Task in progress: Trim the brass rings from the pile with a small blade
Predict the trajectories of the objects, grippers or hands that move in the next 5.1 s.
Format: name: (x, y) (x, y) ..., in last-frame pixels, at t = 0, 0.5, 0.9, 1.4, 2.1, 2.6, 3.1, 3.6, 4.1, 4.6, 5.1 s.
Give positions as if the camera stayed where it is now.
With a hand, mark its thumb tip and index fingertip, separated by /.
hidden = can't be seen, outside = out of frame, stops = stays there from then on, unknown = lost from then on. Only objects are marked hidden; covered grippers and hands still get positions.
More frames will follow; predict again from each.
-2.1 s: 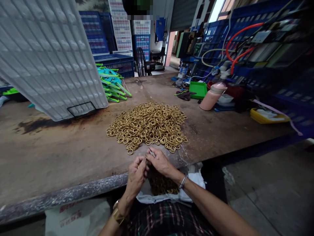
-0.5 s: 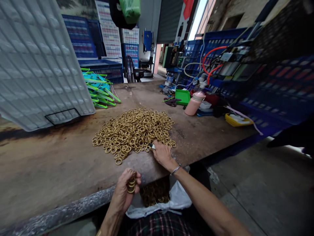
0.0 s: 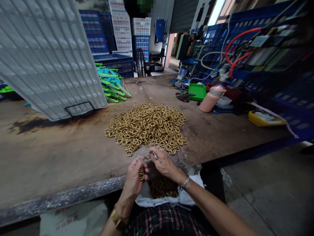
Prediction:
small blade with white handle: (155, 155) (152, 157) (154, 155) (149, 163) (157, 147) (157, 150) (153, 158) (152, 160) (148, 163) (154, 144) (154, 144)
brass ring: (148, 156) (146, 161) (146, 159) (146, 162) hidden hidden hidden hidden hidden hidden hidden
brass ring: hidden hidden hidden hidden hidden (153, 152) (146, 162) (147, 160) (146, 162) hidden hidden
left hand: (143, 158)/(143, 159) (146, 160)/(146, 165) (145, 161)/(143, 166) (145, 161)/(144, 166) (142, 162)/(143, 165) (144, 164)/(141, 164) (146, 160)/(145, 163) (147, 160)/(146, 164) (145, 160)/(144, 165) (143, 162)/(144, 168) (141, 162)/(141, 165)
right hand: (150, 154)/(148, 154) (147, 158)/(147, 161) (149, 156)/(148, 160) (152, 166)/(148, 166) (159, 149)/(159, 145) (156, 151)/(154, 148) (146, 158)/(147, 159) (150, 160)/(148, 162) (152, 165)/(147, 161) (155, 147)/(155, 142) (156, 145)/(155, 142)

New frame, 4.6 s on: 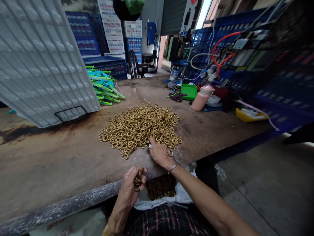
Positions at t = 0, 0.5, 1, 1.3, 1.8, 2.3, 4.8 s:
small blade with white handle: (150, 146) (150, 146) (147, 161) (148, 158) (148, 158) (146, 164) (156, 150)
left hand: (139, 165)/(141, 170) (137, 165)/(137, 167) (139, 162)/(140, 166) (140, 163)/(141, 168) (143, 164)/(142, 168) (142, 162)/(141, 166) (150, 184)/(151, 186)
right hand: (151, 148)/(151, 143) (151, 147)/(151, 143) (140, 162)/(141, 163) (142, 160)/(143, 164) (144, 159)/(144, 163) (148, 166)/(144, 166) (149, 155)/(147, 154)

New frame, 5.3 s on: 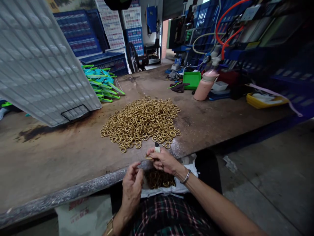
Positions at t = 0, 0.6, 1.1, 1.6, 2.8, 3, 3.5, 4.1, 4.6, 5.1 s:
small blade with white handle: (157, 148) (160, 151) (155, 157) (148, 166) (171, 144) (168, 144) (153, 157) (151, 154) (151, 154) (150, 160)
brass ring: (149, 157) (150, 159) (148, 163) (144, 165) (143, 164) (141, 172) hidden hidden hidden hidden
brass ring: hidden hidden hidden hidden (165, 144) (164, 144) (145, 160) stops
left hand: (144, 169)/(142, 164) (148, 162)/(149, 164) (149, 161)/(150, 167) (143, 163)/(143, 169) (143, 160)/(145, 161) (141, 160)/(141, 165) (143, 157)/(144, 162) (142, 159)/(144, 163) (143, 160)/(144, 165) (141, 158)/(141, 164)
right hand: (150, 157)/(149, 155) (152, 154)/(152, 157) (148, 158)/(150, 163) (151, 168)/(146, 169) (171, 145)/(171, 143) (170, 145)/(168, 144) (147, 156)/(146, 158) (145, 156)/(145, 160) (146, 156)/(144, 160) (149, 160)/(146, 164)

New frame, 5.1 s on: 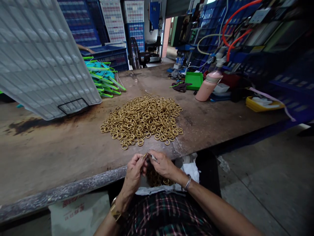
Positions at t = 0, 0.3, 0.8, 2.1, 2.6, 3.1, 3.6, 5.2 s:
small blade with white handle: (153, 157) (150, 160) (157, 151) (150, 153) (153, 146) (154, 145) (150, 155) (151, 140)
brass ring: (146, 157) (147, 158) (149, 163) hidden hidden hidden hidden hidden
left hand: (145, 156)/(144, 161) (145, 156)/(144, 161) (147, 161)/(147, 168) (144, 152)/(145, 159) (148, 150)/(148, 156) (149, 152)/(148, 156) (146, 150)/(146, 155) unknown
right hand: (151, 158)/(148, 161) (153, 162)/(148, 163) (161, 153)/(158, 151) (147, 154)/(145, 154) (148, 148)/(151, 152) (150, 147)/(150, 153) (153, 158)/(147, 157) (147, 144)/(146, 143)

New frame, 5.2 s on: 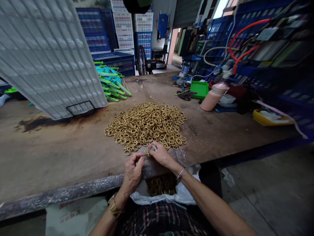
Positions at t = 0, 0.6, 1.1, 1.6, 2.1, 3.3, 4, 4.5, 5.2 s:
small blade with white handle: (154, 147) (155, 147) (153, 149) (152, 151) (153, 154) (148, 153) (149, 157) (150, 153) (146, 162)
brass ring: (148, 153) (147, 155) (146, 157) (146, 160) (146, 157) (145, 159) (142, 161) stops
right hand: (150, 151)/(149, 150) (149, 154)/(147, 152) (146, 154)/(149, 156) (147, 154)/(149, 160) (150, 155)/(147, 157) (150, 156)/(148, 157) (144, 156)/(143, 160) (144, 154)/(146, 160) (149, 164)/(145, 164)

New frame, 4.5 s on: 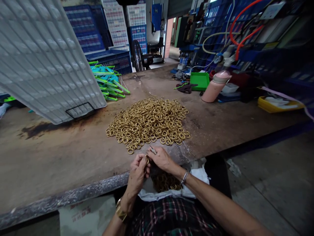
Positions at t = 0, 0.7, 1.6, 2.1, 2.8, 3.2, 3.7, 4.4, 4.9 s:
small blade with white handle: (153, 150) (150, 159) (143, 146) (145, 144) (156, 151) (154, 153) (150, 160) (149, 159) (150, 152)
bunch of brass rings: (145, 171) hidden (137, 175) (135, 170) hidden hidden hidden hidden hidden
brass ring: hidden hidden hidden (141, 145) (149, 158) (148, 157) stops
left hand: (147, 156)/(147, 159) (145, 156)/(145, 160) (138, 159)/(140, 164) (138, 157)/(137, 159) (148, 158)/(149, 158) (149, 157)/(149, 161) (148, 156)/(147, 159) stops
right hand: (148, 152)/(149, 158) (153, 161)/(149, 161) (145, 147)/(143, 142) (146, 145)/(143, 143) (150, 152)/(152, 160) (149, 153)/(150, 158) (154, 160)/(150, 159) (153, 159)/(149, 158) (155, 155)/(152, 153)

